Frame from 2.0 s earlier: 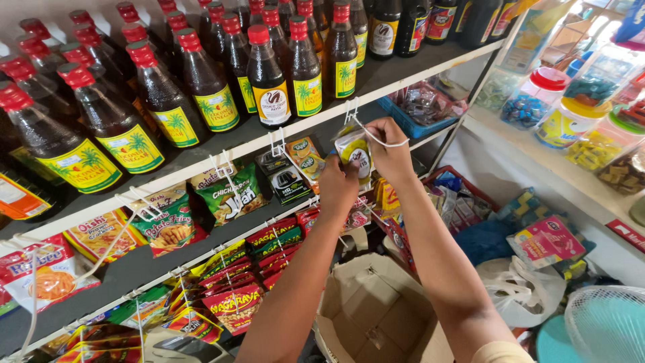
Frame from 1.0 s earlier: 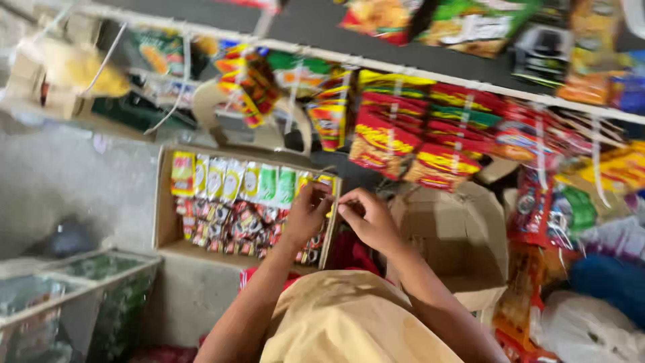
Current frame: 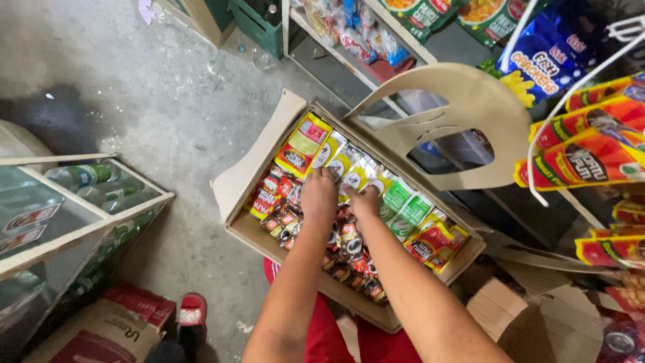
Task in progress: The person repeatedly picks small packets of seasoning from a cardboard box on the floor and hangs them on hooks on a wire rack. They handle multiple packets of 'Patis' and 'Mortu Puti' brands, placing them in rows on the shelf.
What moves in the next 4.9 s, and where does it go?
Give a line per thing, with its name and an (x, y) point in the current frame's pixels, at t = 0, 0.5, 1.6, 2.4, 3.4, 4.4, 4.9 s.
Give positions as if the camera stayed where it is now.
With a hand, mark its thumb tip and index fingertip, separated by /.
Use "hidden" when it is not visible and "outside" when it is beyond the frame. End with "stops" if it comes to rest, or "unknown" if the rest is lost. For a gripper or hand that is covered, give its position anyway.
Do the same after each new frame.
bunch of yellow and silver Patis packets: (353, 182) (356, 178) outside hidden hidden hidden hidden
left hand: (326, 182)/(322, 175) (347, 196)/(340, 198) outside unknown
right hand: (346, 185)/(357, 191) (363, 192)/(362, 180) outside unknown

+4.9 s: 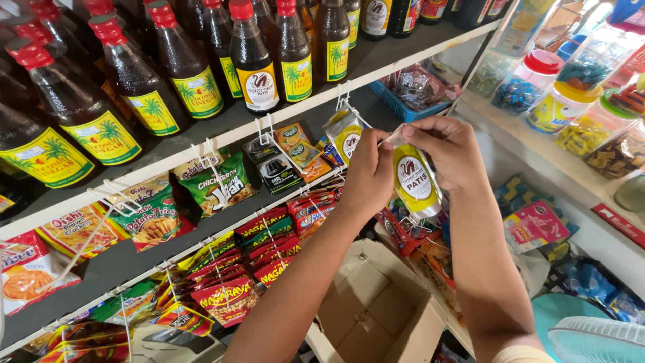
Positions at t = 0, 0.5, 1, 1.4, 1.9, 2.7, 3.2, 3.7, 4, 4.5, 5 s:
bunch of yellow and silver Patis packets: (414, 177) (414, 178) (410, 177) (401, 176) (376, 161) (393, 174) (401, 179) (405, 182) (396, 170) (374, 161) (358, 141)
left hand: (390, 142)/(388, 139) (389, 146)/(398, 122) (386, 146)/(395, 127) (387, 154)/(389, 135) (362, 140)/(363, 126) (395, 172)/(389, 168) (408, 174)/(405, 173) (410, 176)/(411, 178) (400, 167)/(397, 166) (379, 162)/(372, 165) (364, 156)/(331, 144)
right hand: (409, 132)/(406, 132) (407, 132)/(403, 131) (404, 135)/(402, 132) (403, 136)/(404, 132) (381, 133)/(379, 123) (413, 145)/(415, 146) (408, 131)/(409, 134) (409, 133)/(413, 138) (408, 131)/(409, 131) (384, 137)/(383, 130) (371, 123)/(380, 108)

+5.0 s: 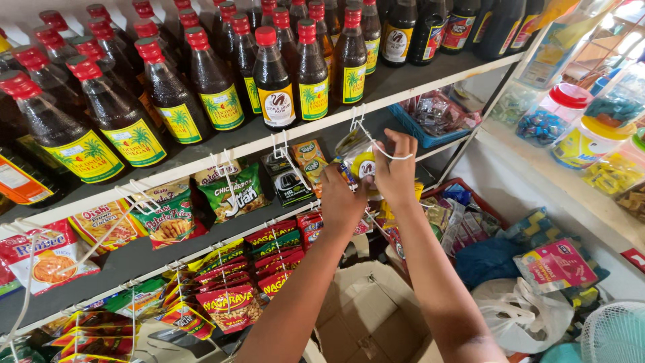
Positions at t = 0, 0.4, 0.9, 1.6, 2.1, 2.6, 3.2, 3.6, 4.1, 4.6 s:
bunch of yellow and silver Patis packets: (363, 163) (359, 155) (377, 176) stops
left hand: (368, 178)/(337, 165) (369, 178)/(346, 145) (337, 219)/(310, 187) outside outside outside outside outside outside outside
right hand: (377, 147)/(387, 132) (354, 164)/(371, 134) (343, 198)/(384, 170) outside outside outside outside outside outside outside

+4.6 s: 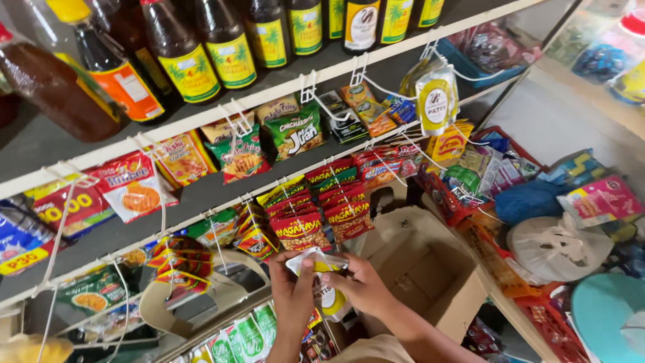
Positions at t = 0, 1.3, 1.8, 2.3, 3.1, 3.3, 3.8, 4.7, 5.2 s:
yellow and silver Patis packet: (331, 290) (410, 164) (429, 138) (435, 129) (371, 86) (369, 92) (391, 74) stops
yellow and silver Patis packet: (314, 268) (357, 171) (370, 158) (370, 152) (331, 153) (341, 153) (379, 150) (390, 146) (359, 116)
left hand: (309, 262)/(299, 254) (396, 178)/(378, 152) (410, 157)/(391, 131) (408, 153)/(390, 132) (360, 154)/(344, 143) (369, 153)/(356, 144) (412, 149)/(402, 123) (421, 140)/(413, 118) (376, 117)/(371, 106)
right hand: (325, 279)/(321, 262) (407, 156)/(424, 119) (416, 134)/(434, 95) (414, 129)/(427, 93) (364, 96)/(374, 65) (373, 85)/(381, 75) (422, 115)/(420, 112) (433, 101)/(429, 102) (385, 87)/(383, 88)

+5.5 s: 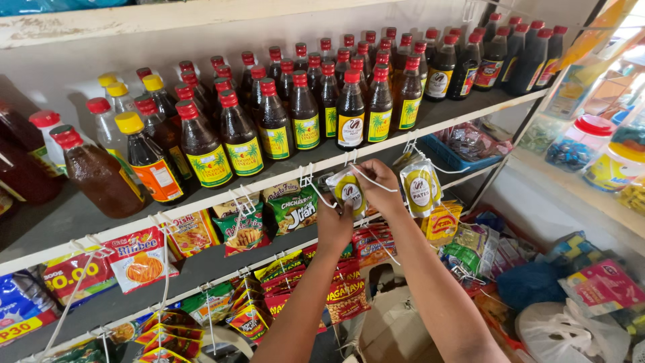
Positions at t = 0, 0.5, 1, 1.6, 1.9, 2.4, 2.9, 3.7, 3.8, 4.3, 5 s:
yellow and silver Patis packets: hidden hidden outside outside outside outside outside (363, 315) (379, 308) (415, 265) (419, 252)
left hand: (350, 201)/(340, 196) (308, 282)/(304, 267) outside outside outside outside outside (347, 305)/(352, 308) (372, 291)/(375, 295) (405, 250)/(408, 256) (408, 237)/(413, 241)
right hand: (354, 170)/(358, 172) (309, 271)/(314, 261) outside outside outside outside outside (375, 303)/(371, 297) (394, 285)/(389, 289) (430, 234)/(424, 245) (431, 215)/(427, 224)

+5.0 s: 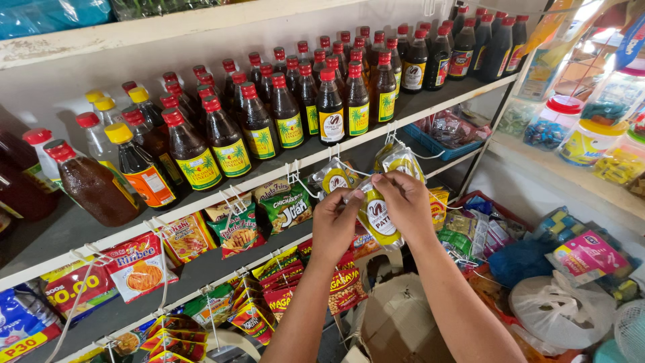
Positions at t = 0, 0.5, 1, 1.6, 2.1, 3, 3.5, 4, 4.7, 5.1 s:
yellow and silver Patis packets: (380, 215) (381, 218) (367, 210) (339, 187) (340, 184) (340, 184) hidden hidden hidden hidden
left hand: (359, 195)/(364, 199) (357, 193)/(363, 199) (342, 190)/(347, 196) (332, 196)/(324, 195) (333, 205)/(323, 197) outside outside outside outside outside
right hand: (376, 178)/(376, 186) (379, 173)/(375, 175) (358, 181)/(358, 187) (342, 168)/(346, 169) (342, 196)/(352, 175) outside outside outside outside outside

